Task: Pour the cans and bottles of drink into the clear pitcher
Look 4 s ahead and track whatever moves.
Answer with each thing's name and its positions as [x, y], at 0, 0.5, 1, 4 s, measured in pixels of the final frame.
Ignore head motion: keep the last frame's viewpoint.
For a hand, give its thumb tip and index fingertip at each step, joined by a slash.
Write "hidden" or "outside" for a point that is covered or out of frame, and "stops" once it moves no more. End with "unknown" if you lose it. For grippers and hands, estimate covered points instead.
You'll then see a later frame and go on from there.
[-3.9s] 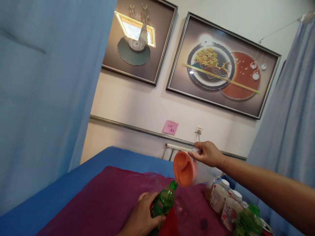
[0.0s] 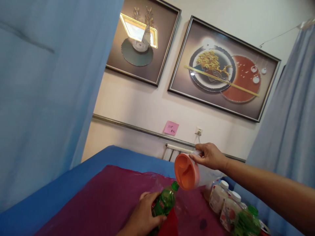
clear pitcher with orange lid: [197, 172] [196, 172] [196, 173] [201, 183]
green plastic bottle: [163, 206] [163, 206] [163, 206] outside
left hand: [161, 221]/[163, 197] [161, 222]/[163, 196] [161, 222]/[163, 196] [170, 204]/[166, 198]
right hand: [190, 156]/[201, 158] [188, 156]/[200, 157] [188, 156]/[200, 158] outside

